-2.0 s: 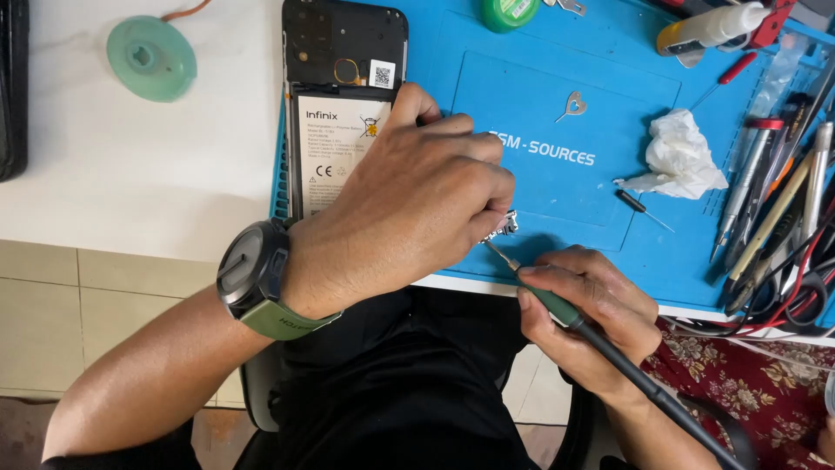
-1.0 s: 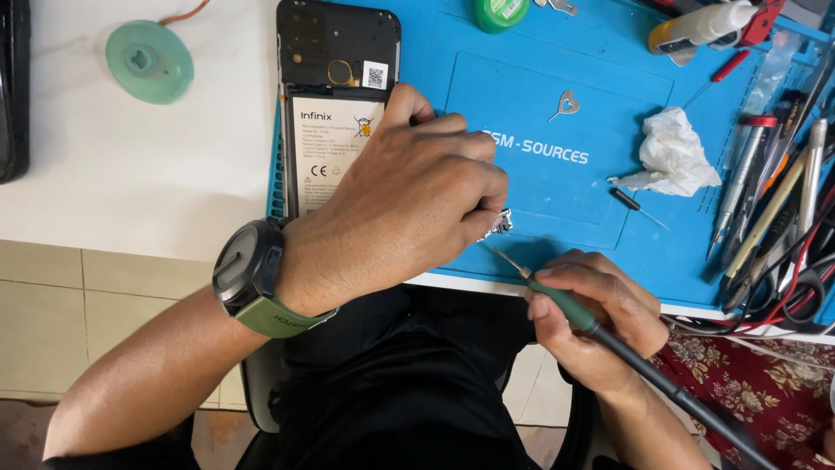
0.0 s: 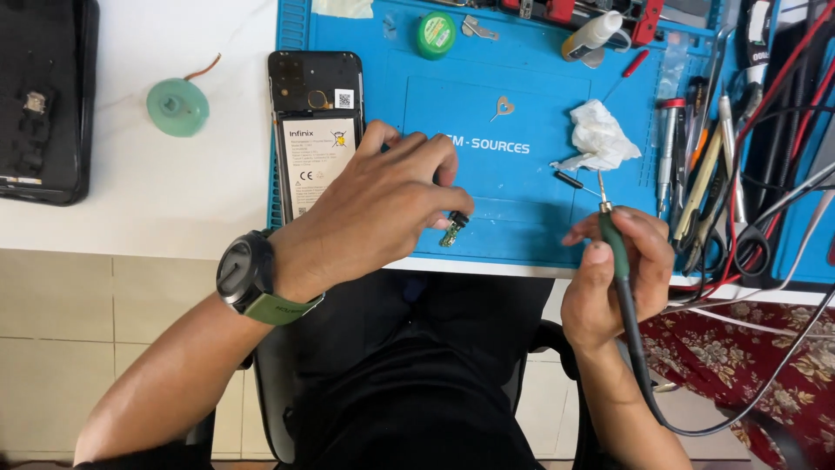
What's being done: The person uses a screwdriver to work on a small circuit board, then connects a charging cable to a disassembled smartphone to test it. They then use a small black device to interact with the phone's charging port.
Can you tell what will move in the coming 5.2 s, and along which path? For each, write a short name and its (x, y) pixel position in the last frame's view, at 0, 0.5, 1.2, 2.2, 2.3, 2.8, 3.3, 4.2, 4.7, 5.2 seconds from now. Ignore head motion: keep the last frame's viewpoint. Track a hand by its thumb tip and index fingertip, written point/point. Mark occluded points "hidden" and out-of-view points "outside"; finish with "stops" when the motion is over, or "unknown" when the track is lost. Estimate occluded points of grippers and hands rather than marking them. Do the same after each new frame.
green-handled soldering iron: (618, 261) (712, 429) outside outside outside outside outside hidden hidden hidden
small green circuit board: (454, 228) (561, 410) outside outside outside outside outside (540, 450) (466, 378) (447, 446)
left hand: (440, 214)/(457, 220) (526, 414)/(502, 408) outside outside outside outside outside (507, 452)/(503, 438) (434, 384)/(428, 356) (414, 448)/(407, 426)
right hand: (601, 247)/(619, 221) (649, 416)/(681, 372) outside outside outside outside outside unknown

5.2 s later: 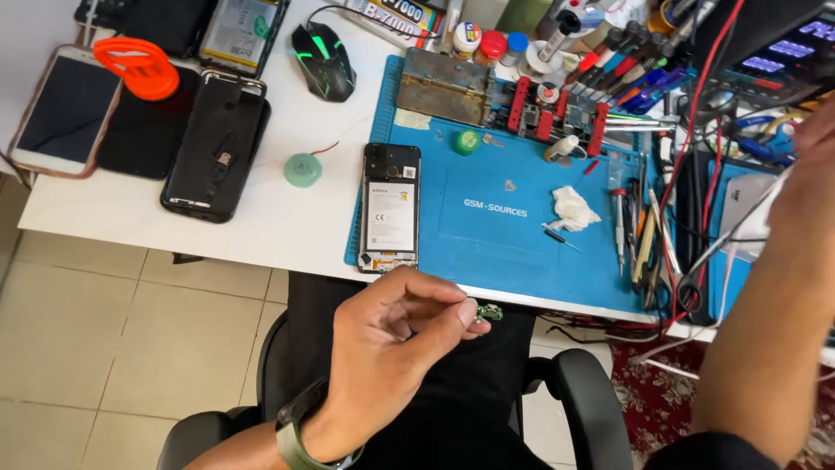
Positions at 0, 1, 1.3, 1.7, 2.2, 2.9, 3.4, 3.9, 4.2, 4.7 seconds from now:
small green circuit board: (488, 312) (438, 281) (472, 291) (481, 275) (483, 262) (488, 260) stops
crumpled white tissue: (573, 209) (568, 201) (608, 194) (713, 176) (790, 73) (635, 8) stops
left hand: (471, 314)/(466, 305) (418, 292)/(422, 285) (457, 301)/(463, 296) (475, 287)/(479, 285) (491, 278)/(495, 264) (492, 271)/(497, 262) (489, 271)/(497, 262) (488, 281)/(495, 273) (500, 392)/(499, 384) (419, 394)/(422, 413)
right hand: (833, 127)/(800, 119) (559, 218)/(577, 194) (615, 200)/(620, 199) (715, 189)/(722, 187) (769, 94)/(788, 83) (660, 63)/(662, 48) (685, 64)/(697, 65) (699, 75)/(679, 79) (689, 41)/(696, 30) (661, 65)/(645, 63)

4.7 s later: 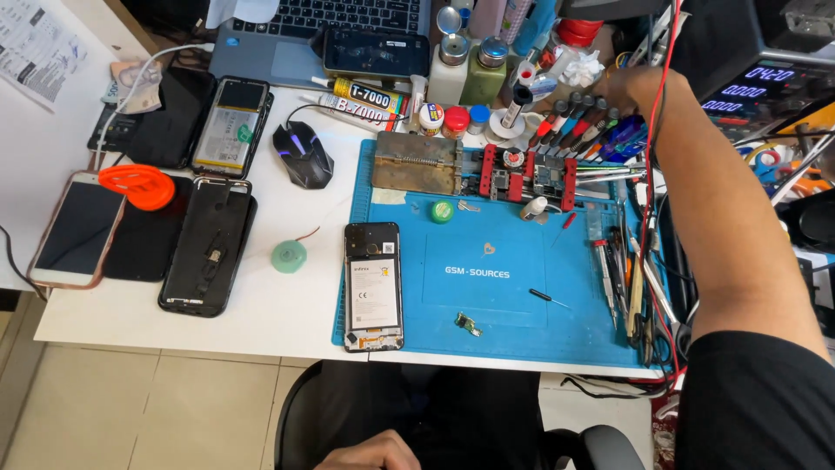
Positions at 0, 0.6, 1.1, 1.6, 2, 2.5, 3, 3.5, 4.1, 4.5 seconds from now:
small green circuit board: (467, 324) (467, 324) (467, 324) (467, 324) (467, 324) (487, 309) (499, 315) (490, 296) (497, 295) (497, 295)
opened Infinix smartphone: (373, 286) (373, 286) (373, 286) (371, 277) (379, 278) (423, 293) (422, 291) stops
small black rubber cover: hidden hidden hidden hidden hidden hidden hidden hidden (489, 346) (510, 336)
left hand: (395, 469)/outside (418, 453)/(408, 465) (413, 446)/(410, 449) (386, 323)/(353, 292) (399, 312)/(343, 244) (421, 307)/(373, 251) (397, 338)/(415, 341) (404, 334)/(411, 343) (480, 344)/(472, 324) (506, 336)/(496, 317)
right hand: (626, 101)/(612, 101) (576, 89)/(617, 80) (592, 55)/(635, 71) (608, 241)/(610, 220) (482, 333)/(487, 312) (498, 315)/(500, 314) (505, 325)/(507, 329) (500, 304)/(503, 306) (501, 361)/(503, 332) (516, 339)/(516, 328)

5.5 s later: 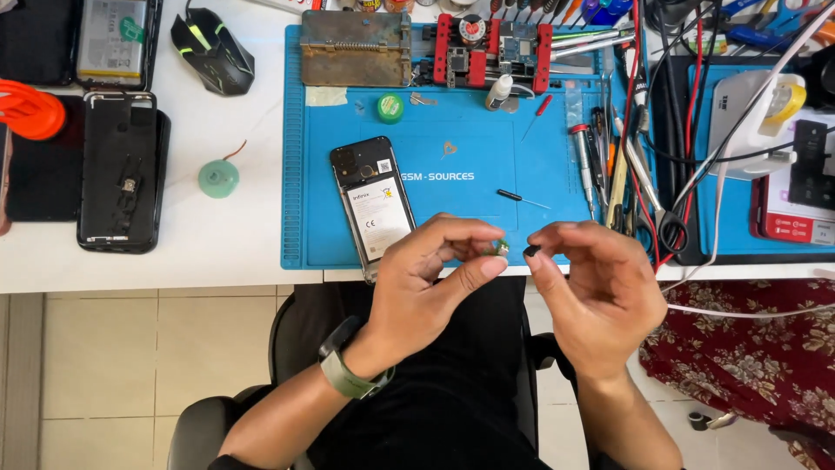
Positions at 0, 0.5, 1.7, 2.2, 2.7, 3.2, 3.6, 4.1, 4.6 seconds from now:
small green circuit board: (500, 248) (505, 252) (494, 247) (465, 234) (444, 224) stops
small black rubber cover: (531, 251) (525, 260) (529, 257) (508, 241) (487, 248) (475, 259) (462, 259) (436, 247) (441, 244)
left hand: (503, 264)/(498, 228) (504, 267)/(499, 233) (491, 253)/(491, 216) (491, 244)/(497, 227) (477, 249)/(480, 246) (465, 261)/(467, 256) (449, 262)/(455, 256) (421, 254)/(431, 249) (427, 247)/(435, 244)
right hand: (528, 254)/(565, 227) (516, 267)/(569, 250) (530, 256)/(533, 248) (517, 244)/(539, 233) (578, 192)/(580, 187) (645, 137)/(653, 146) (636, 134)/(640, 144) (670, 128)/(676, 125) (550, 312)/(555, 295)

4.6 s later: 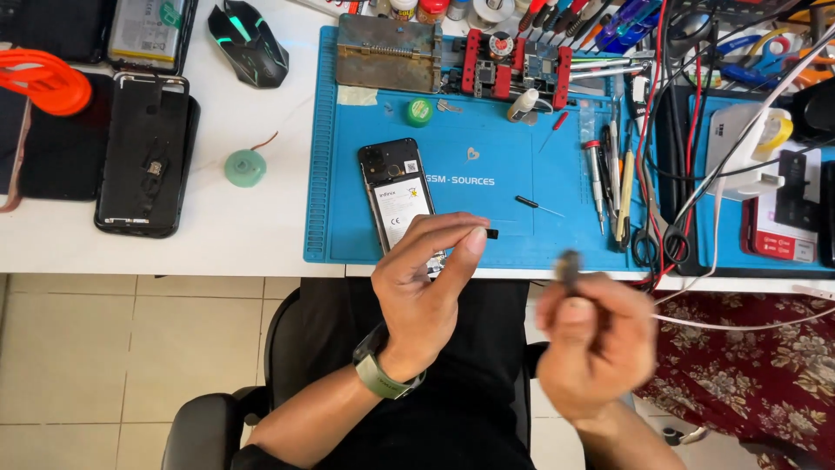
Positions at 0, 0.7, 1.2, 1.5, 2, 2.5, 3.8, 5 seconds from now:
small green circuit board: (477, 221) (477, 221) (477, 221) (477, 221) (477, 221) (481, 220) (538, 253) (551, 264)
small black rubber cover: (492, 234) (493, 240) (478, 224) (466, 229) (494, 256) (531, 249) (542, 259) (554, 266)
small black cleaning brush: (569, 281) (541, 223) (512, 221) (675, 155) hidden hidden hidden hidden
left hand: (478, 236)/(486, 233) (482, 241)/(486, 238) (468, 231)/(472, 230) (455, 232)/(459, 232) (488, 263)/(487, 255) (491, 238)/(487, 228) (537, 255)/(540, 245) (536, 267)/(550, 256)
right hand: (595, 300)/(596, 286) (546, 254)/(548, 239) (522, 249)/(528, 238) (661, 183)/(658, 184) (504, 266)/(490, 272) (539, 247)/(521, 253) (548, 263)/(544, 260) (553, 274)/(562, 271)

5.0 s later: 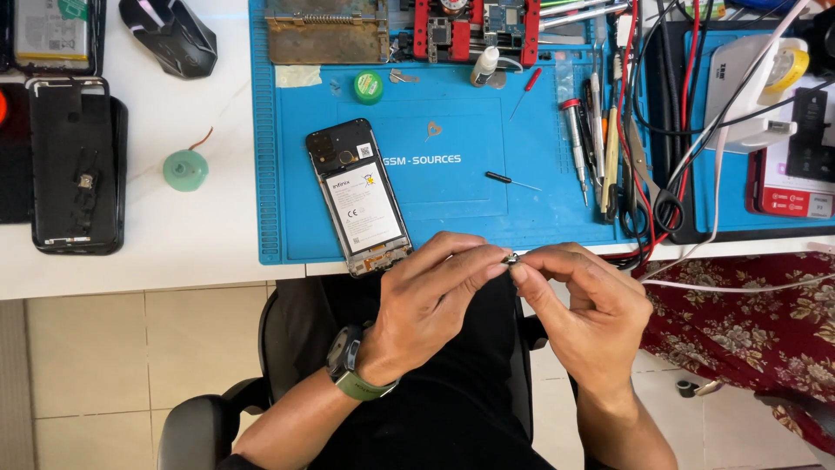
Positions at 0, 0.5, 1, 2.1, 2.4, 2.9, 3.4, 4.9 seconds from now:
small green circuit board: (510, 258) (509, 255) (518, 280) (517, 310) (523, 302) (512, 309) (503, 312) (511, 294)
small black rubber cover: (514, 261) (509, 261) hidden hidden (529, 297) (519, 308) (512, 312) hidden
left hand: (493, 263)/(505, 252) (491, 267)/(499, 236) (505, 287)/(511, 269) (498, 304)/(515, 290) (510, 320)/(517, 282) (502, 316)/(501, 296) (494, 309)/(495, 301) (505, 316)/(523, 280)
right hand: (515, 268)/(526, 264) (513, 266)/(519, 252) (517, 272)/(520, 271) (534, 296)/(524, 277) (541, 293)/(532, 284) (528, 323)/(539, 293) (523, 313)/(529, 298) (530, 303)/(541, 297)

